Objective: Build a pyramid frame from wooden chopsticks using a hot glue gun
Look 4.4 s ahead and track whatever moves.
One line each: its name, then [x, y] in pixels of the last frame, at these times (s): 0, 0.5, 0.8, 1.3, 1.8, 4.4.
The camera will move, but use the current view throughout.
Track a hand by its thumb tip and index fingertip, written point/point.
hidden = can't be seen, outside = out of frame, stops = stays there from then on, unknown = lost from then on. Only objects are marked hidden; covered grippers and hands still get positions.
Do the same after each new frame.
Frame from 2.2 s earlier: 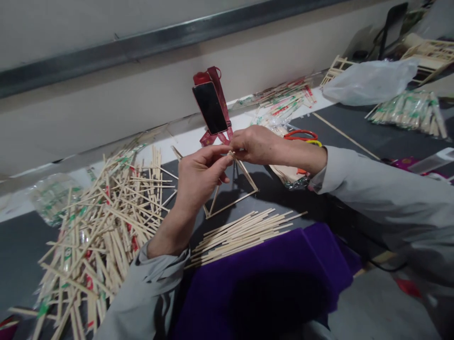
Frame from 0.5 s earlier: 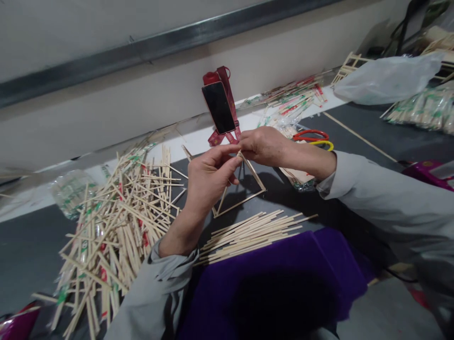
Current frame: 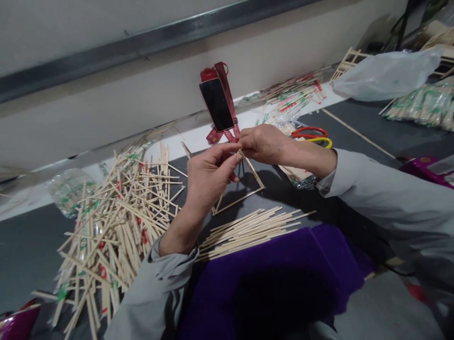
right hand: [237, 149]/[236, 154] [240, 147]/[236, 153] [240, 148]/[236, 152] [244, 147]/[241, 148] [246, 156]/[241, 157] [312, 139]/[306, 140]

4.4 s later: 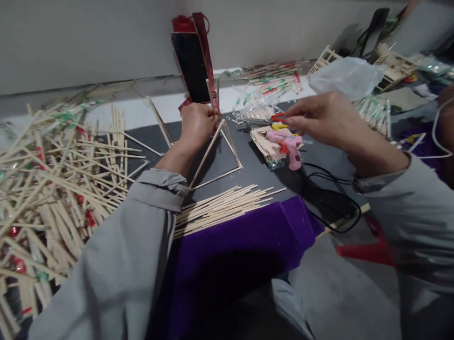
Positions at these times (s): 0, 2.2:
pink hot glue gun: [287, 144] [233, 113]
right hand: [288, 121]/[282, 123] [236, 127]/[237, 121]

